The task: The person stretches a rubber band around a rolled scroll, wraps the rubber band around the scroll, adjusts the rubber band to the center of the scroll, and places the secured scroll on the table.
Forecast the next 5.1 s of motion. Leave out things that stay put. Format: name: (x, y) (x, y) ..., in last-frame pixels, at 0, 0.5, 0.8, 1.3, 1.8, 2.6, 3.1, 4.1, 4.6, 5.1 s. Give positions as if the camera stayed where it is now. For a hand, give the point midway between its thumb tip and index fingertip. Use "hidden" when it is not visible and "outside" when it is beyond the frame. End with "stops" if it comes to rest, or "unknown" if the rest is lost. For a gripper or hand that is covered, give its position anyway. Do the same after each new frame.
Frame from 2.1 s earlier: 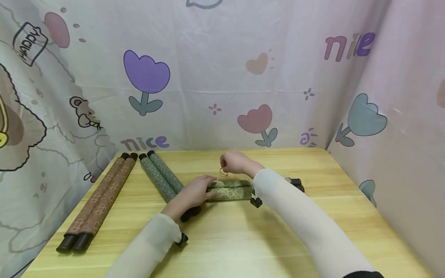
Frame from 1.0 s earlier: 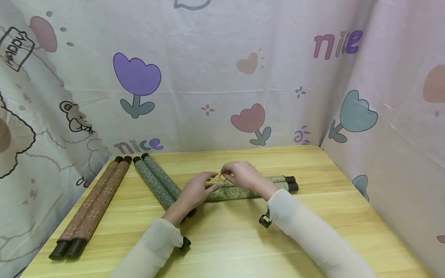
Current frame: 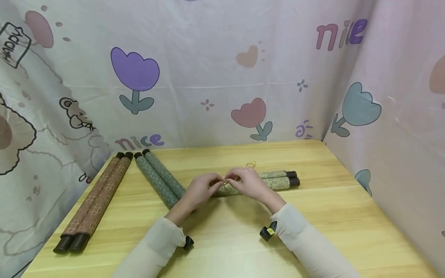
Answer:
yellow rubber band: (224, 181) (225, 180) (226, 179) (226, 180) (226, 178) (226, 179) (227, 176) (225, 179) (230, 178) (233, 178)
right hand: (221, 181) (222, 180) (222, 179) (225, 179) (226, 178) (228, 182) (227, 173) (226, 181) (234, 178) (235, 172)

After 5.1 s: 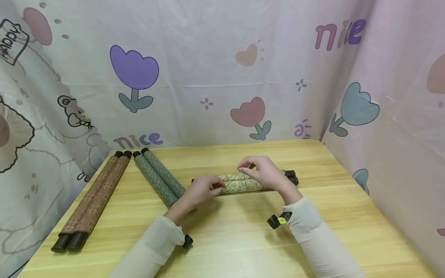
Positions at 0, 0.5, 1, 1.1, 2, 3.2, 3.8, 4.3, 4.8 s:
yellow rubber band: (232, 177) (237, 174) (240, 171) (241, 169) (235, 168) (244, 167) (245, 172) stops
left hand: (219, 190) (221, 193) (221, 193) (220, 191) (221, 179) (188, 182) (171, 186) (165, 192) (166, 194)
right hand: (234, 171) (243, 164) (249, 156) (253, 152) (241, 160) (240, 163) (239, 165) stops

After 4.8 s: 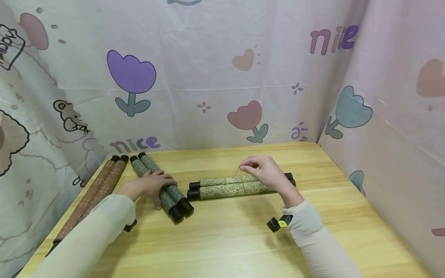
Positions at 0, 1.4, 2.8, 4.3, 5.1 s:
dark green patterned scroll: (159, 184) (168, 191) (177, 186) (197, 198) (191, 204)
yellow rubber band: (241, 176) (240, 177) (237, 179) (243, 192) (243, 197)
left hand: (163, 198) (183, 198) (199, 184) (216, 201) (216, 213)

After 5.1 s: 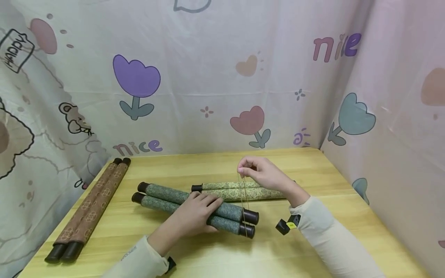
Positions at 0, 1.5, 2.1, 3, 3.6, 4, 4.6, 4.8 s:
dark green patterned scroll: (193, 208) (180, 194) (177, 187) (177, 182) (183, 177) (185, 176) (183, 175) (182, 174)
yellow rubber band: (244, 202) (235, 185) (236, 178) (230, 160) (236, 155) (235, 154) (232, 152) (232, 151)
left hand: (216, 218) (206, 194) (200, 185) (198, 174) (203, 169) (204, 168) (201, 167) (201, 166)
right hand: (235, 173) (228, 172) (232, 166) (237, 161) (243, 158) (241, 159) (239, 162) (238, 164)

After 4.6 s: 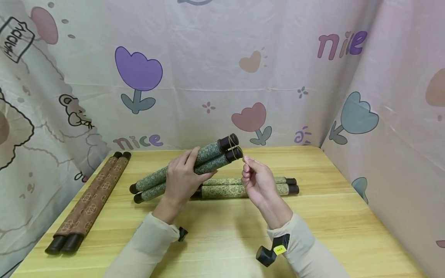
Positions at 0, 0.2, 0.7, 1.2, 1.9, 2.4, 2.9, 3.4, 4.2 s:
dark green patterned scroll: (184, 171) (183, 170) (181, 172) (182, 173) (188, 174) (186, 176) (182, 184) (184, 186) (186, 193)
yellow rubber band: (234, 148) (234, 148) (233, 151) (235, 153) (234, 155) (229, 154) (229, 160) (234, 165) (242, 171)
left hand: (203, 163) (203, 162) (201, 163) (203, 164) (207, 166) (204, 168) (203, 173) (206, 175) (214, 182)
right hand: (241, 159) (240, 161) (235, 167) (235, 168) (234, 168) (237, 170) (242, 165) (245, 163) (241, 168)

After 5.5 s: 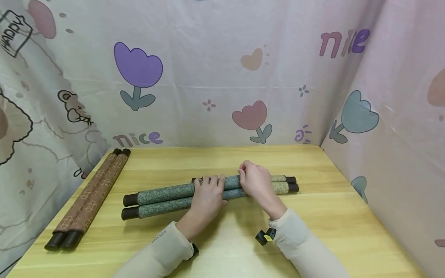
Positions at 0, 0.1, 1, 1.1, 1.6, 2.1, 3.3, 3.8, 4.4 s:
dark green patterned scroll: (191, 195) (192, 195) (183, 185) (183, 186) (181, 188) (186, 191) (189, 198) (200, 194) (211, 190)
yellow rubber band: (241, 179) (237, 178) (227, 158) (226, 160) (229, 164) (233, 176) (237, 195) (245, 193) (253, 191)
left hand: (221, 191) (221, 190) (206, 169) (207, 169) (208, 173) (213, 183) (219, 198) (224, 198) (215, 192)
right hand: (235, 171) (232, 172) (224, 175) (222, 176) (228, 175) (236, 174) (232, 196) (231, 198) (243, 193)

